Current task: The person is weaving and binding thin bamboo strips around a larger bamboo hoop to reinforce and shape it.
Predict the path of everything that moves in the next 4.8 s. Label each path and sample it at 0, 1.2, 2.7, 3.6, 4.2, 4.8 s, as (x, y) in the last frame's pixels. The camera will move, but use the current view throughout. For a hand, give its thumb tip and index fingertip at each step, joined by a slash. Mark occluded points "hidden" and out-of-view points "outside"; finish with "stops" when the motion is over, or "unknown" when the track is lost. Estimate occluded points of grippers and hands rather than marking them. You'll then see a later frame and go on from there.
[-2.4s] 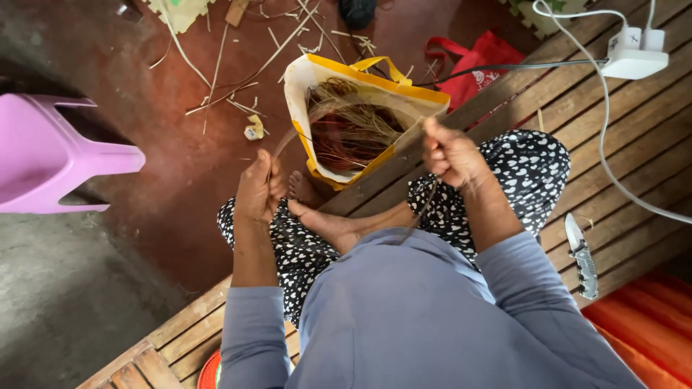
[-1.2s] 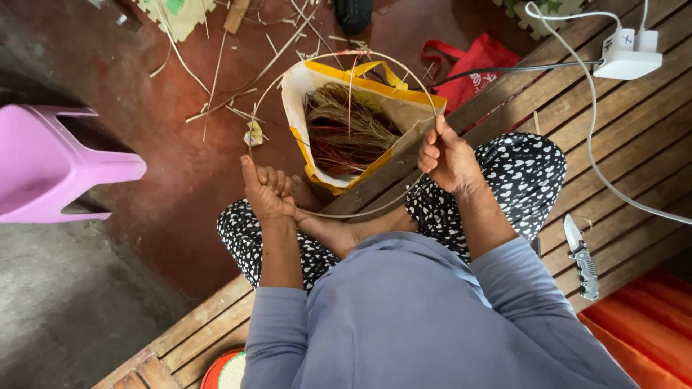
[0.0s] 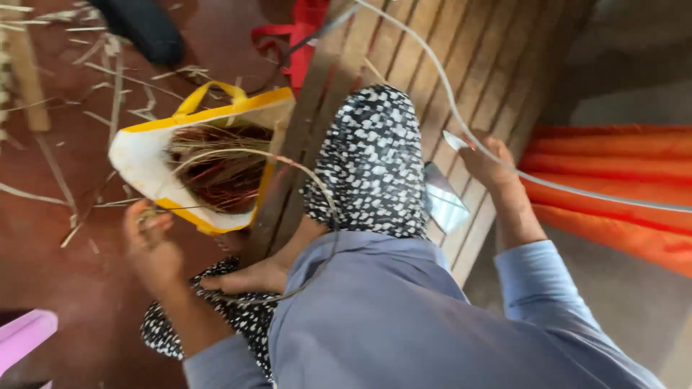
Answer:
thin bamboo hoop: (249, 225) (201, 260) (215, 244) (219, 229) (217, 223) (227, 221)
folding knife with black handle: (471, 153) (287, 214) (321, 202) (315, 203) (308, 208) (301, 231)
left hand: (147, 218)/(145, 200) (88, 295)/(87, 278) (300, 211)/(285, 185) (315, 220)/(318, 223) (223, 198)/(205, 174) (259, 191)/(269, 182)
right hand: (467, 152)/(468, 145) (286, 215)/(280, 216) (304, 189)/(292, 191) (313, 198)/(309, 208) (305, 200)/(303, 213) (301, 231)/(286, 227)

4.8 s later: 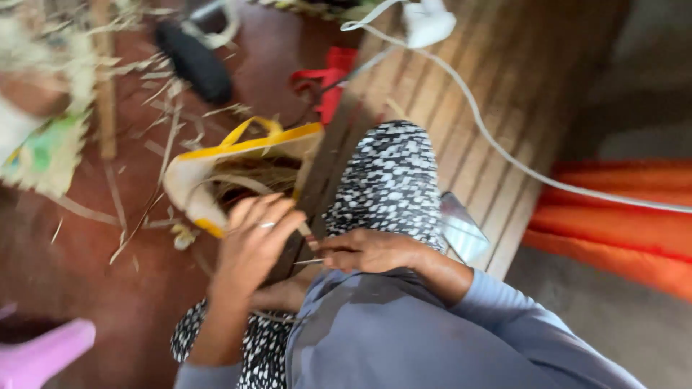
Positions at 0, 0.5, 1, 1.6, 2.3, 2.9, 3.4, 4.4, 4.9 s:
thin bamboo hoop: (265, 246) (168, 174) (232, 190) (238, 218) (231, 243) (272, 287) (268, 299) (226, 269) (229, 251)
folding knife with black handle: (330, 260) (370, 212) (373, 194) (335, 197) (335, 216) (304, 206) (295, 207) (308, 200) (314, 198)
left hand: (296, 221)/(305, 214) (78, 266)/(65, 268) (203, 268)/(196, 268) (199, 291)/(189, 290) (138, 326)/(177, 336) (184, 320)/(204, 340) (175, 323)/(191, 353) (132, 352)/(166, 353) (138, 346)/(173, 329)
right hand: (330, 261)/(316, 256) (362, 188)/(343, 193) (361, 172)/(354, 171) (312, 175)/(306, 175) (313, 210)/(313, 212) (277, 219)/(292, 229) (275, 228)/(293, 234) (278, 183)/(288, 202) (296, 166)/(297, 188)

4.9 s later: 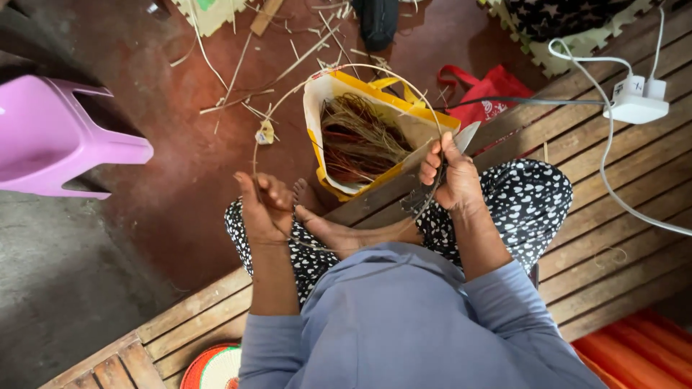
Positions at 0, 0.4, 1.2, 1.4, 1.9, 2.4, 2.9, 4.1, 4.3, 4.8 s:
thin bamboo hoop: (348, 159) (351, 157) (360, 198) (363, 203) (376, 221) (362, 230) (364, 226) (313, 172) (316, 164) (327, 173)
folding knife with black handle: (443, 168) (446, 175) (451, 180) (455, 187) (430, 178) (401, 185) (386, 178) (452, 118) (423, 166) (423, 188)
left hand: (232, 178)/(263, 186) (252, 207)/(281, 214) (287, 171)/(286, 146) (308, 172)/(316, 150) (335, 204)/(347, 181) (342, 208)/(328, 234) (338, 201)/(319, 226) (207, 167)/(221, 195) (211, 170)/(228, 194) (231, 175)/(243, 196)
right hand: (451, 130)/(436, 149) (455, 144)/(435, 158) (436, 162)/(430, 180) (438, 169)/(431, 186) (391, 181)/(396, 194) (370, 197)/(386, 206) (360, 186)/(382, 200) (428, 94)/(421, 113) (404, 141)/(394, 144) (411, 151)/(401, 167)

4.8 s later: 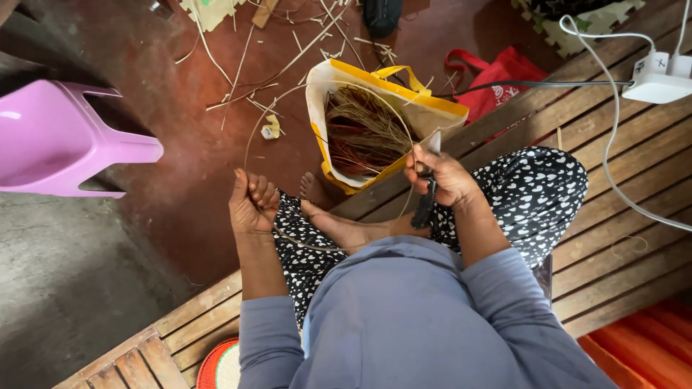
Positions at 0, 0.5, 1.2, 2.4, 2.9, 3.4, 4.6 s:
thin bamboo hoop: (330, 168) (337, 175) (335, 184) (340, 183) (378, 196) (553, 212) (620, 223)
folding knife with black handle: (428, 182) (427, 185) (422, 191) (419, 187) (457, 188) (625, 287) (621, 257)
left hand: (234, 170)/(247, 191) (250, 179)/(263, 197) (255, 181)/(265, 200) (254, 179)/(262, 197) (251, 177)/(285, 173) (267, 173)/(275, 168) (272, 164)/(278, 161)
right hand: (416, 143)/(406, 160) (416, 143)/(414, 163) (406, 150)/(402, 171) (402, 152)/(402, 170) (445, 157)/(441, 155) (649, 257)/(637, 247) (603, 221)/(646, 221)

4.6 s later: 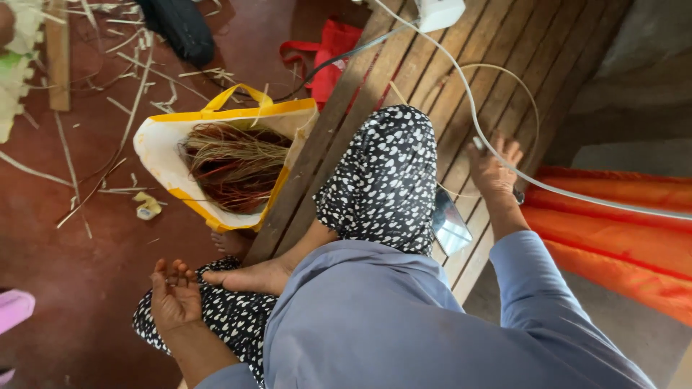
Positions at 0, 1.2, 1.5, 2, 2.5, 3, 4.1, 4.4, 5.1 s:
folding knife with black handle: (497, 169) (466, 179) stops
yellow and white tote bag: (229, 162) (243, 175) (253, 184) (242, 181) (239, 184) (239, 184) (239, 184) (257, 199) (256, 215)
bundle of tan and red strips: (236, 168) (236, 168) (236, 168) (236, 168) (236, 168) (236, 168) (240, 174) (258, 194) (258, 216)
left hand: (153, 272)/(159, 262) (215, 234)/(221, 242) (237, 265)/(227, 262) (268, 256)/(274, 244) (226, 207)/(209, 198) (224, 205)/(222, 229) (253, 158)/(249, 170) (271, 192)/(266, 187) (268, 229)/(263, 212)
right hand: (470, 148)/(498, 131) (401, 187)/(407, 173) (407, 189)/(409, 176) (286, 225)/(262, 208) (288, 247)/(282, 230) (283, 252)/(282, 242) (285, 252)/(282, 240) (284, 250)/(281, 238) (289, 249)/(289, 238)

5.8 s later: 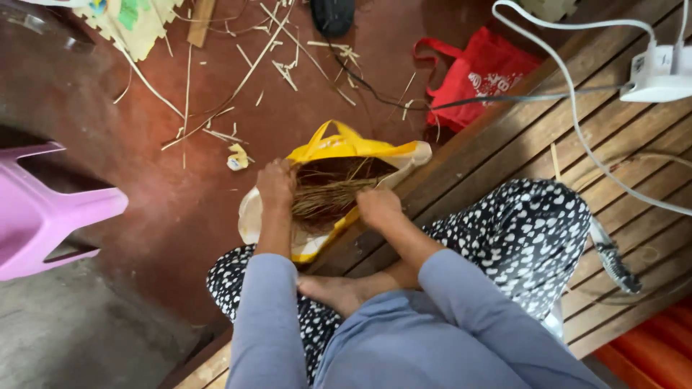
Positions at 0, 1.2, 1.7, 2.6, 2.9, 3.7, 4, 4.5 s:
yellow and white tote bag: (327, 192) outside outside outside outside outside outside outside
bundle of tan and red strips: (333, 190) outside outside (282, 386) (273, 341) (261, 365) outside (296, 349)
left hand: (298, 166)/(293, 166) outside outside outside outside outside outside outside
right hand: (366, 202)/(367, 204) (422, 373)/(414, 362) (412, 357)/(376, 318) (256, 332)/(214, 301) (273, 339)/(248, 302) (307, 345)/(275, 309) (280, 369)/(270, 358) (302, 316)/(303, 298)

